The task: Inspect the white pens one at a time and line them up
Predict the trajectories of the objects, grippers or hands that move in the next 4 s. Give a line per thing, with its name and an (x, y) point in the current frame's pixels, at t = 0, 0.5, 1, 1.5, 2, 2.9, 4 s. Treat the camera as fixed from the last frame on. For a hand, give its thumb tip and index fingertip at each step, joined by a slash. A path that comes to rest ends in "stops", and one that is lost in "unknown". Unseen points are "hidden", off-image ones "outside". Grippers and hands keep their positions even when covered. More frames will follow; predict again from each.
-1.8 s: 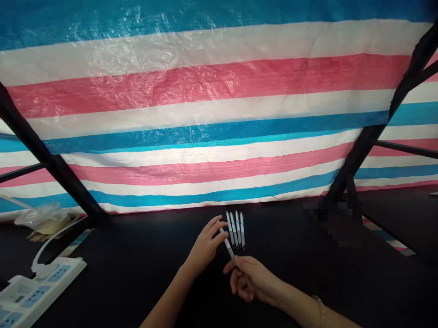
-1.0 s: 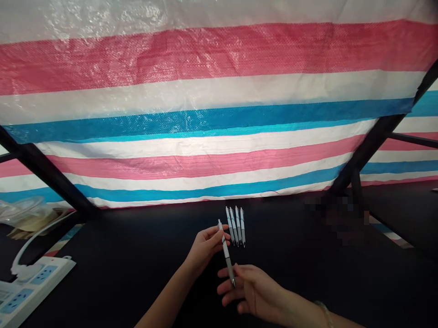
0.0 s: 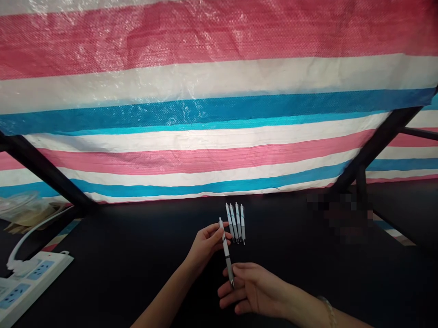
left hand: (225, 228)/(229, 224) (227, 228)/(230, 225) (225, 227)/(227, 223) (210, 217)/(212, 213) (220, 222)/(220, 221) (223, 225)/(225, 222) (225, 228)/(228, 226)
right hand: (232, 272)/(226, 276) (230, 279)/(232, 283) (233, 266)/(228, 279) (230, 288)/(233, 288) (230, 286)/(235, 287) (235, 258)/(229, 278) (235, 261)/(230, 280)

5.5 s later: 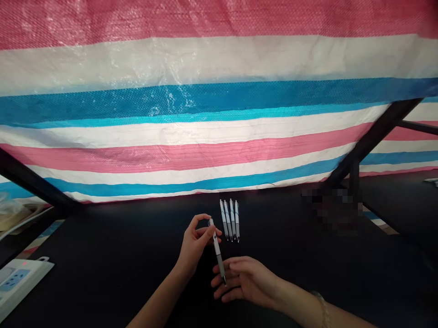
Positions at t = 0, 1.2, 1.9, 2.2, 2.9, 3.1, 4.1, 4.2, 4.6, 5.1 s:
white pen with gray grip: (218, 250) (217, 226) stops
white pen with gray grip: (224, 220) (244, 237) (210, 261) (213, 257) (210, 253) (214, 264) (217, 258) stops
left hand: (216, 225)/(211, 219) (204, 225)/(203, 221) (210, 232)/(215, 238) (212, 232)/(215, 238) (206, 226)/(211, 231) (213, 233)/(217, 239) (213, 229)/(217, 233) (213, 230)/(217, 233) (211, 228)/(216, 232) (210, 227)/(215, 231)
right hand: (229, 266)/(216, 273) (261, 239)/(262, 238) (220, 281)/(204, 296) (217, 278)/(210, 300) (220, 276)/(215, 307) (222, 279)/(211, 296) (227, 272)/(217, 282) (227, 270)/(218, 289) (224, 275)/(214, 284) (224, 273)/(213, 283)

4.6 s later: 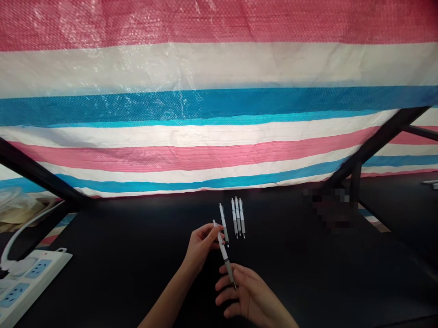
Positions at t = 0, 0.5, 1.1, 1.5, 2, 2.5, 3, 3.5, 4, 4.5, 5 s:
white pen with gray grip: (225, 254) (224, 253) (224, 253) (216, 248) (225, 252) (226, 252) (225, 250) (228, 249) (225, 247) stops
left hand: (220, 226)/(224, 229) (218, 225)/(222, 228) (217, 224)/(220, 228) (203, 216)/(207, 217) (216, 224)/(219, 226) (224, 230)/(226, 229) (222, 229)/(223, 226) (223, 229)/(225, 228) (221, 227)/(222, 225) stops
right hand: (233, 268)/(223, 275) (232, 266)/(221, 275) (231, 282)/(232, 286) (230, 283)/(234, 287) (231, 277)/(234, 283) (233, 267)/(229, 281) (239, 263)/(229, 277) (234, 265)/(230, 272) (236, 262)/(228, 270) (240, 255)/(231, 279) (231, 263)/(231, 284)

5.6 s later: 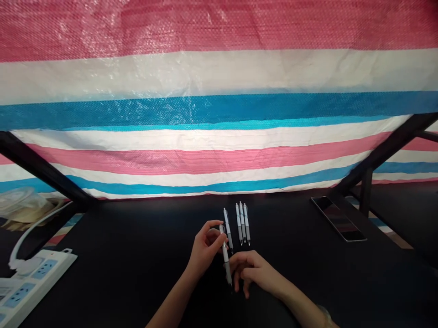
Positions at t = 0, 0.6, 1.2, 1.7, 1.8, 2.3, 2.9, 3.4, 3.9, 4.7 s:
white pen with gray grip: (226, 255) (225, 254) (221, 249) (225, 230) (225, 231) (225, 226) (228, 235) stops
white pen with gray grip: (239, 224) (239, 224) (239, 224) (239, 224) (239, 224) (238, 227) (236, 236) (227, 254) (224, 255) (225, 259)
left hand: (226, 234)/(223, 223) (225, 231)/(219, 222) (221, 228)/(214, 217) (226, 219)/(221, 209) (226, 229)/(224, 218) (235, 253)/(239, 242) (223, 236)/(225, 232) (218, 238)/(222, 232) stops
right hand: (245, 280)/(224, 272) (251, 282)/(225, 273) (250, 283)/(235, 287) (254, 278)/(242, 277) (255, 264)/(242, 255) (240, 257)/(236, 261) (257, 251)/(261, 253) (238, 276)/(234, 286) (235, 275)/(228, 284) (236, 277)/(232, 290)

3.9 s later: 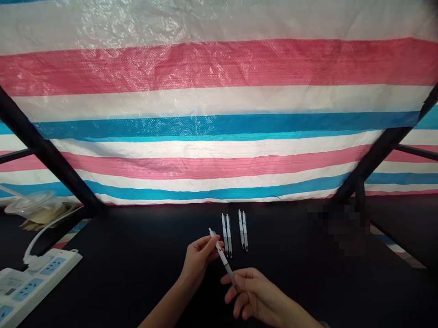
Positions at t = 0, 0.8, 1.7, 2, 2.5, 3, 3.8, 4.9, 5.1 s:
white pen with gray grip: (223, 258) (224, 262) (221, 258) (214, 252) (224, 260) (225, 257) (224, 255) (223, 262) (226, 267)
left hand: (218, 236)/(221, 238) (218, 237)/(221, 237) (212, 232)/(214, 232) (198, 223)/(198, 223) (220, 238)/(220, 238) (219, 238)/(221, 238) (217, 237)/(218, 237) (222, 240)/(218, 226) (225, 243)/(221, 235)
right hand: (232, 273)/(226, 285) (233, 276)/(229, 291) (232, 296)/(238, 288) (232, 300)/(238, 290) (232, 288)/(238, 285) (235, 270)/(235, 284) (235, 266)/(235, 281) (235, 272)/(226, 280) (235, 276)/(225, 282)

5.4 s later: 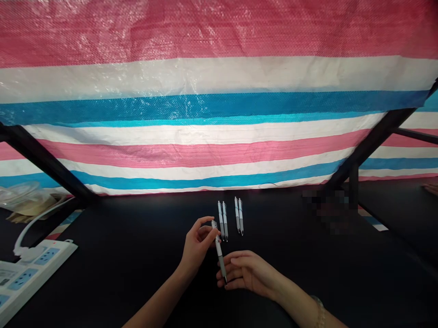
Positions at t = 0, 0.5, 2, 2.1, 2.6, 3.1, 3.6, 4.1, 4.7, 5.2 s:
white pen with gray grip: (220, 251) (219, 252) (219, 222) stops
white pen with gray grip: (237, 216) (237, 216) (237, 216) (237, 221) (249, 225) (215, 239) (219, 245) (222, 249) (221, 246) (219, 250)
left hand: (220, 229)/(216, 220) (219, 229)/(214, 222) (217, 235)/(215, 223) (215, 233)/(213, 222) (209, 228)/(208, 222) (207, 226)/(211, 228) (212, 231)/(215, 233) stops
right hand: (230, 263)/(221, 263) (230, 262)/(221, 263) (239, 241)/(231, 237) (237, 243)/(232, 244) (266, 230)/(268, 226) (229, 257)/(219, 257) (225, 264)/(232, 288) (228, 256)/(231, 280) (226, 255)/(230, 277) (227, 262)/(225, 272)

